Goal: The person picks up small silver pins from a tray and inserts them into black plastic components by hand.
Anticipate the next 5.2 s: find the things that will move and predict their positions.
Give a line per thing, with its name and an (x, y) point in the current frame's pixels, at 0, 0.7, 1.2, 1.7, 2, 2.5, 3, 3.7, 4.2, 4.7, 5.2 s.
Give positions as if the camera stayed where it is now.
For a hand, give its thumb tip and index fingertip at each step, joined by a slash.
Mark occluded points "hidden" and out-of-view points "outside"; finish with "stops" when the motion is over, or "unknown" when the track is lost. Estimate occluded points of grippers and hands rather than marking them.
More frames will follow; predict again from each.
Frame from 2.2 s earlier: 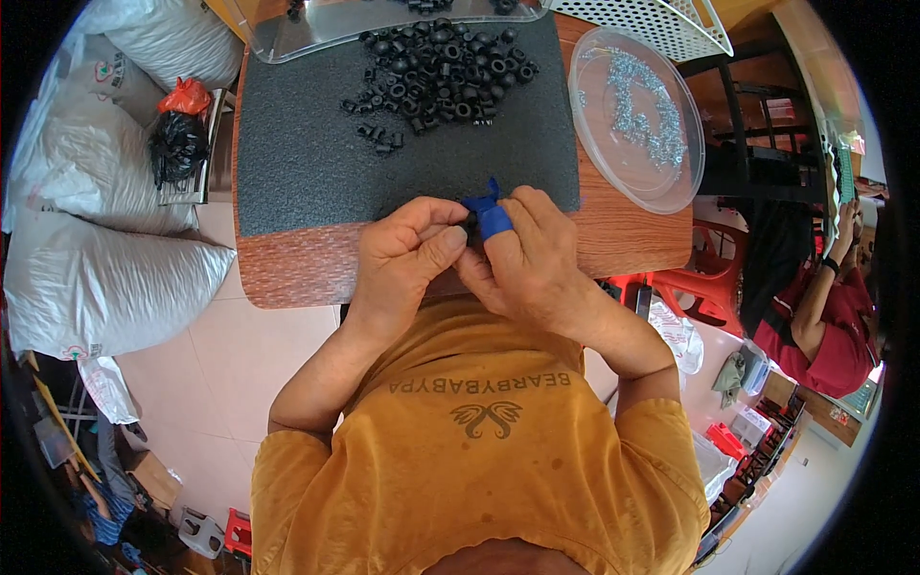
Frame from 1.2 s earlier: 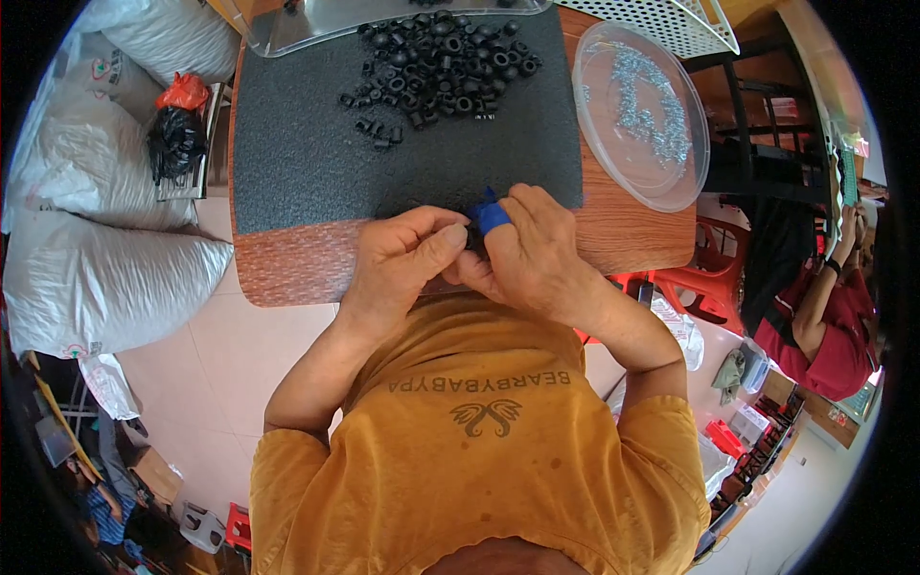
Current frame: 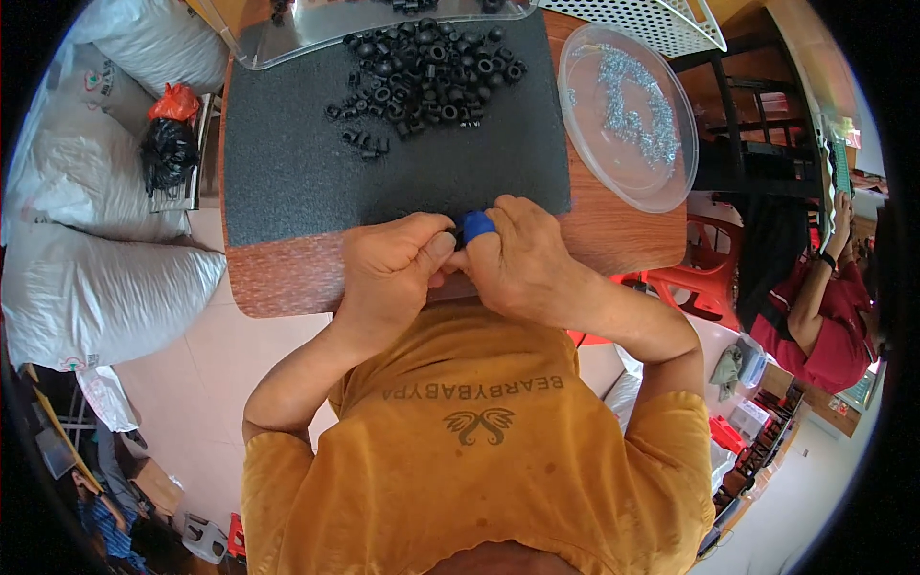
round black plastic component: (457, 236) (450, 230) (501, 211) hidden hidden hidden hidden hidden hidden hidden hidden
left hand: (448, 238)/(457, 231) (445, 233)/(445, 229) (435, 236)/(440, 228) (358, 183)/(361, 170) (362, 177)/(366, 162) (329, 155)/(324, 140) (377, 78)/(371, 58) (410, 63)/(395, 46) (429, 69)/(422, 48) (430, 67)/(432, 50) (423, 161)/(433, 136)
right hand: (460, 258)/(492, 257) (465, 255)/(485, 256) (503, 213)/(541, 221) outside (486, 141)/(501, 131) (481, 142)/(489, 132) (487, 152)/(495, 150) (483, 157)/(490, 156) (483, 151)/(498, 148) (492, 150)/(508, 141) (494, 163)/(497, 132)

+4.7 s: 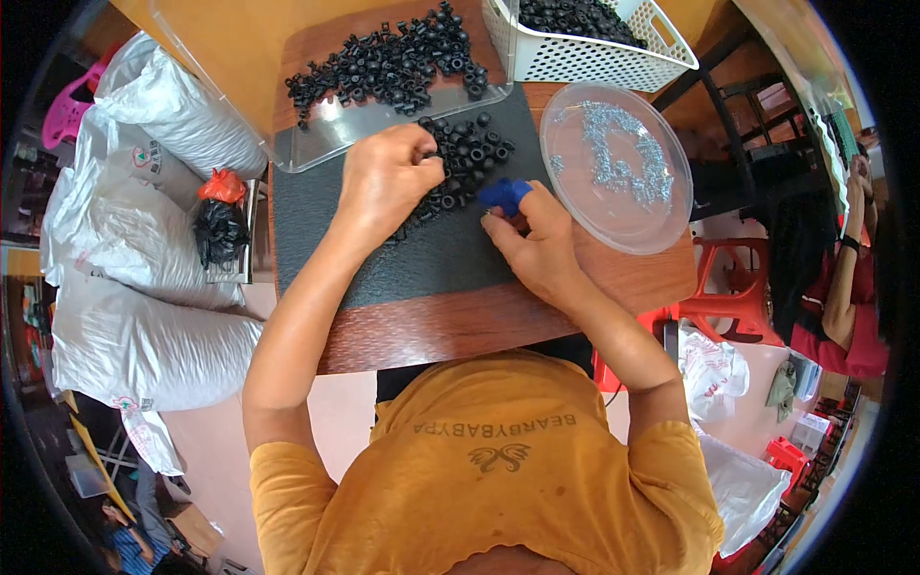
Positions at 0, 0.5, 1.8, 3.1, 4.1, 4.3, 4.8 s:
round black plastic component: hidden (434, 245) (447, 280) (396, 300) (410, 280) (422, 280) (449, 290)
small silver pin: hidden (480, 224) hidden (396, 294) (411, 276) (423, 275) hidden
left hand: (429, 160)/(428, 145) (427, 243)/(436, 221) (431, 270)/(453, 266) (382, 298)/(399, 286) (400, 280)/(410, 266) (414, 282)/(424, 267) (442, 291)/(452, 278)
right hand: (492, 223)/(503, 214) (484, 237)/(483, 212) (464, 282)/(466, 271) (400, 270)/(408, 258) (432, 300)/(442, 285) (444, 303)/(454, 290) (473, 317)/(479, 304)

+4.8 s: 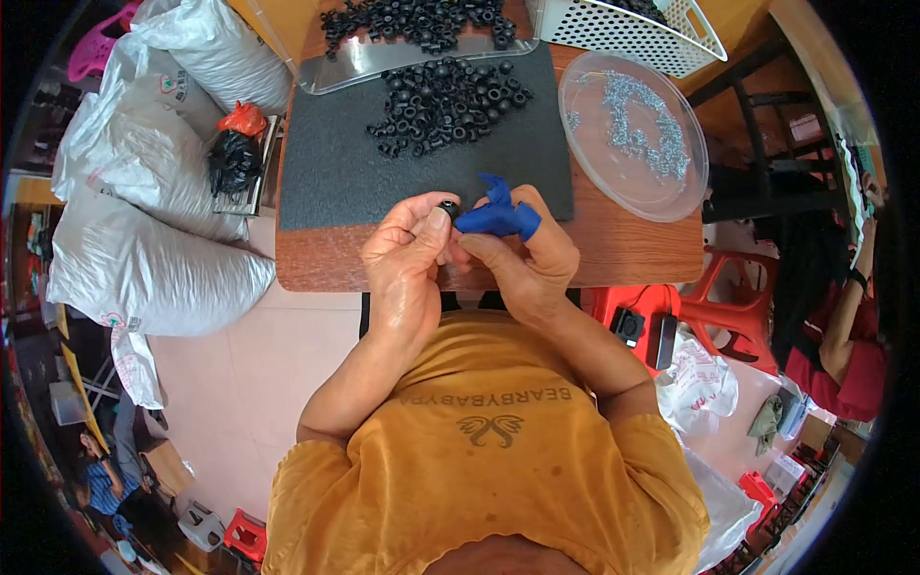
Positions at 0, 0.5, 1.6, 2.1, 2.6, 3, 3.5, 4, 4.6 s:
round black plastic component: (447, 210) (449, 222) (446, 241) (449, 243) (449, 243) (450, 245) (453, 243) (457, 237) (461, 230)
left hand: (440, 208)/(452, 200) (441, 221)/(449, 208) (439, 245)/(445, 226) (447, 251)/(448, 229) (448, 248)/(453, 230) (453, 249)/(457, 228) (456, 247)/(459, 231) (461, 244)/(466, 238) (450, 234)/(452, 223)
right hand: (467, 241)/(475, 226) (470, 256)/(477, 236) (480, 232)/(484, 218) (474, 236)/(475, 215) (469, 246)/(472, 230) (475, 246)/(475, 233) (471, 248)/(474, 233) (479, 248)/(476, 231) (454, 258)/(482, 246)

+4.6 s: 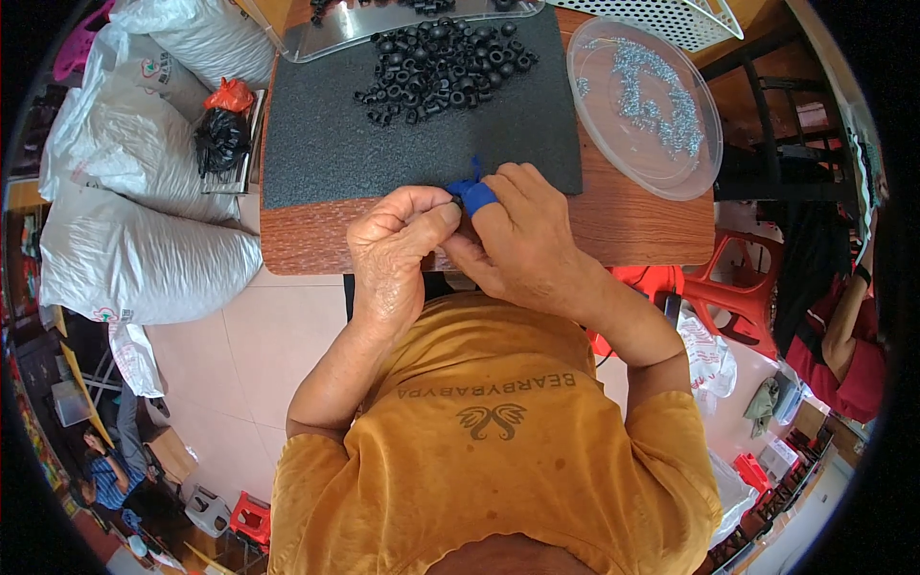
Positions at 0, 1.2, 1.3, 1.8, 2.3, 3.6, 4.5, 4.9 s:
round black plastic component: (460, 206) (521, 170) hidden hidden hidden hidden hidden hidden
round black plastic component: hidden hidden hidden hidden hidden (444, 199) (428, 188) (425, 187)
left hand: (448, 210)/(450, 198) (399, 174)/(403, 173) (366, 150)/(365, 144) (360, 44)/(365, 25) (370, 58)/(371, 39) (450, 210)/(447, 189) (425, 195)/(424, 177) (428, 194)/(423, 179)
right hand: (453, 237)/(484, 224) (518, 175)/(559, 183) (569, 97)/(612, 108) outside (576, 55)/(592, 56) (463, 197)/(466, 203) (505, 120)/(510, 105) (617, 117)/(627, 109)

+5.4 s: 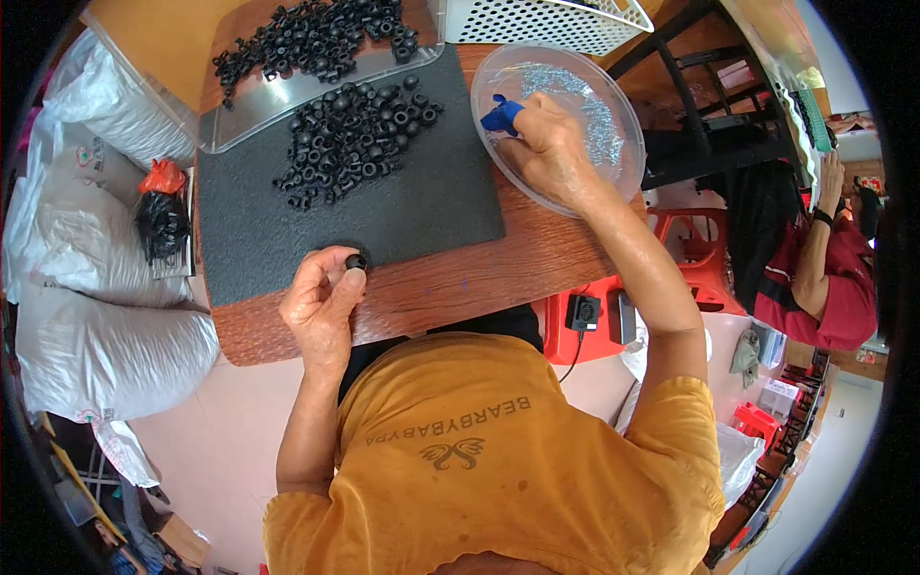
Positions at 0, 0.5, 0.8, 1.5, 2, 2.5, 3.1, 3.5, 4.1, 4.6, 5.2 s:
round black plastic component: (355, 263) (357, 262) (357, 260) (358, 260) (385, 262) (392, 273) (379, 273) (370, 265) (355, 245) (351, 260) (368, 271)
small silver pin: hidden hidden hidden hidden (409, 252) (400, 267) (382, 270) (373, 263) (357, 241) (353, 257) (369, 268)
left hand: (359, 269)/(351, 251) (363, 268)/(355, 254) (362, 266)/(355, 252) (363, 266)/(355, 253) (385, 270)/(382, 249) (396, 283)/(391, 261) (380, 277)/(381, 259) (368, 269)/(372, 253) (352, 248)/(360, 235) (352, 265)/(347, 247) (366, 276)/(369, 256)
right hand: (508, 140)/(522, 136) (510, 140)/(519, 131) (510, 143)/(517, 135) (509, 141)/(519, 134) (432, 252)/(429, 230) (408, 269)/(413, 254) (400, 240)/(412, 233) (414, 169)/(416, 160) (382, 262)/(385, 246) (378, 279)/(387, 265) (390, 262)/(390, 249)

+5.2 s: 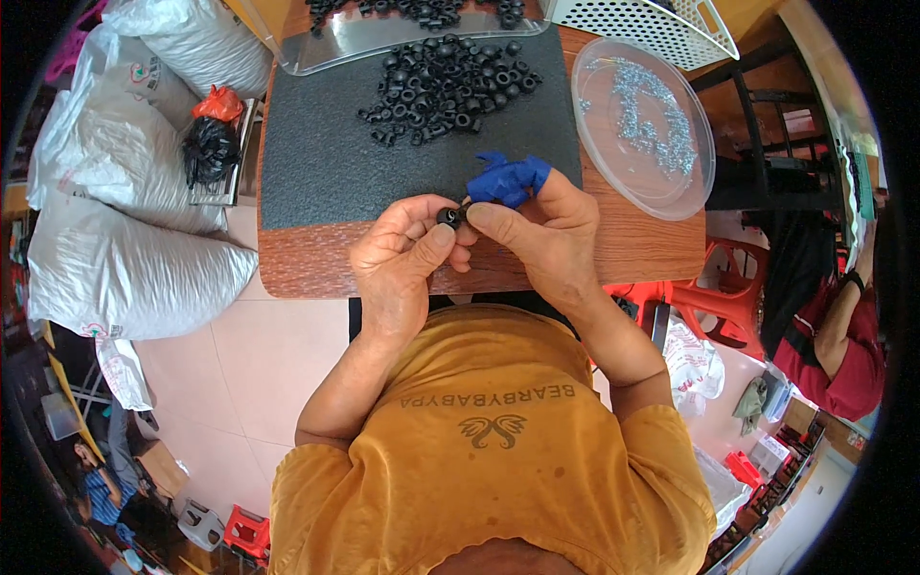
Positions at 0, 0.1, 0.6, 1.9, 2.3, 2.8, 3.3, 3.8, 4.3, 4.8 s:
round black plastic component: (448, 218) (449, 219) (455, 222) (466, 226) (463, 227) (459, 230) (456, 232) (452, 235) hidden hidden
left hand: (447, 223)/(451, 204) (447, 224)/(451, 205) (454, 227)/(456, 210) (457, 229)/(464, 218) (455, 230)/(460, 225) (448, 221)/(452, 221) (450, 222)/(454, 229) (441, 225)/(457, 252) (462, 223)/(470, 260) (676, 487)/(703, 461)
right hand: (479, 212)/(482, 198) (479, 212)/(483, 197) (478, 216)/(485, 201) (477, 233)/(483, 219) (477, 241)/(482, 223) (455, 252)/(480, 234) (455, 253)/(482, 245) (452, 255)/(479, 251) (466, 259)/(499, 259) outside/(681, 16)

